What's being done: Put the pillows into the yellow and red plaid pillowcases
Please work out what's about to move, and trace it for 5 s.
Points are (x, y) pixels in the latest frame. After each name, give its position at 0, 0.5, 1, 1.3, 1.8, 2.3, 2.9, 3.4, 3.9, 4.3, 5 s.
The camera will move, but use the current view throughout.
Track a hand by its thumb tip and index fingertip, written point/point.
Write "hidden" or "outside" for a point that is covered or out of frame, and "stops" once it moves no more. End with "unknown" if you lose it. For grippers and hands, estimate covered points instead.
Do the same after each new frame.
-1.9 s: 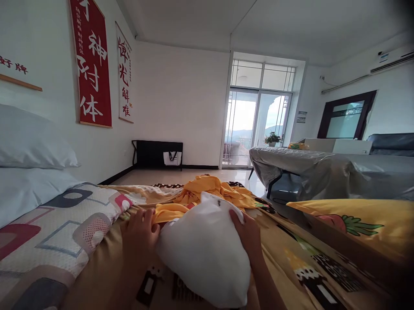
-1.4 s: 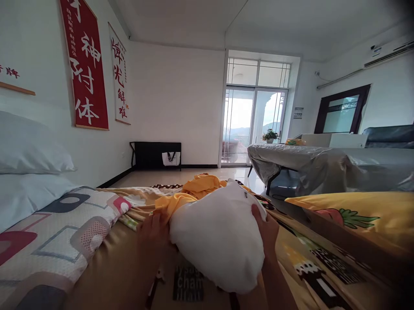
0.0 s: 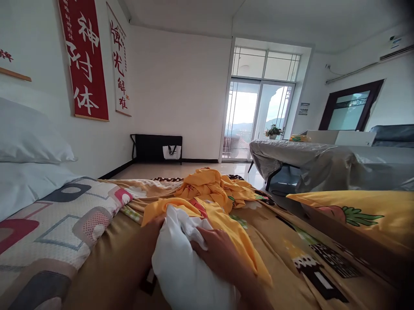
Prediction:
white pillow insert: (184, 263) (175, 283) (183, 276) (189, 271) (184, 272) (210, 267) (213, 249) (178, 260) (206, 275) (187, 285) (174, 262)
yellow cartoon-print pillowcase: hidden (202, 228) (204, 221) (202, 222) (202, 224) (201, 210) (202, 198) (199, 213) (199, 218) (196, 224) (188, 216)
right hand: (193, 242)/(194, 243) (184, 247)/(186, 250) unknown

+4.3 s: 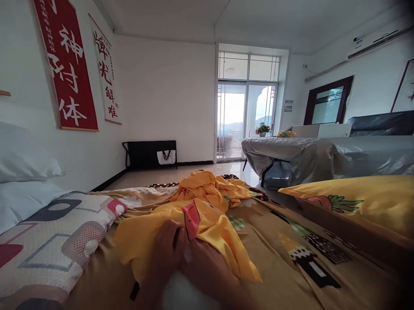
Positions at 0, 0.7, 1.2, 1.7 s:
white pillow insert: (184, 293) (170, 271) (160, 277) (191, 283)
yellow cartoon-print pillowcase: (191, 228) (182, 221) (189, 229) (179, 230)
left hand: (181, 230)/(183, 234) (148, 216)/(147, 226) (152, 232)/(159, 218) (168, 258)/(182, 254)
right hand: (181, 259)/(181, 252) (196, 256)/(184, 248) (181, 266)/(173, 255) (197, 259)/(191, 244)

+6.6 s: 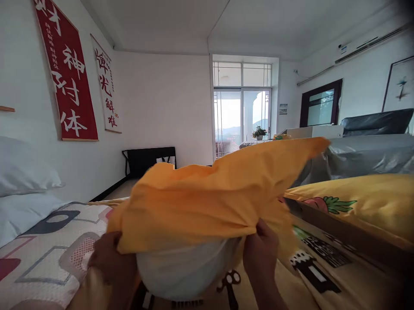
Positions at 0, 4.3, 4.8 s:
white pillow insert: (184, 267) hidden (194, 261)
yellow cartoon-print pillowcase: (207, 198) outside (205, 303)
left hand: (126, 234)/(124, 236) (101, 215)/(109, 215) unknown
right hand: (242, 220)/(236, 212) (263, 202)/(256, 189) (250, 257)/(251, 245)

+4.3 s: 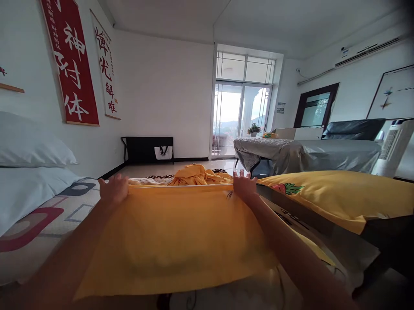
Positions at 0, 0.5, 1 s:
yellow cartoon-print pillowcase: (184, 237) (191, 244) (191, 241)
right hand: (237, 181)/(234, 173) (224, 219)/(227, 212) (194, 203)/(193, 198)

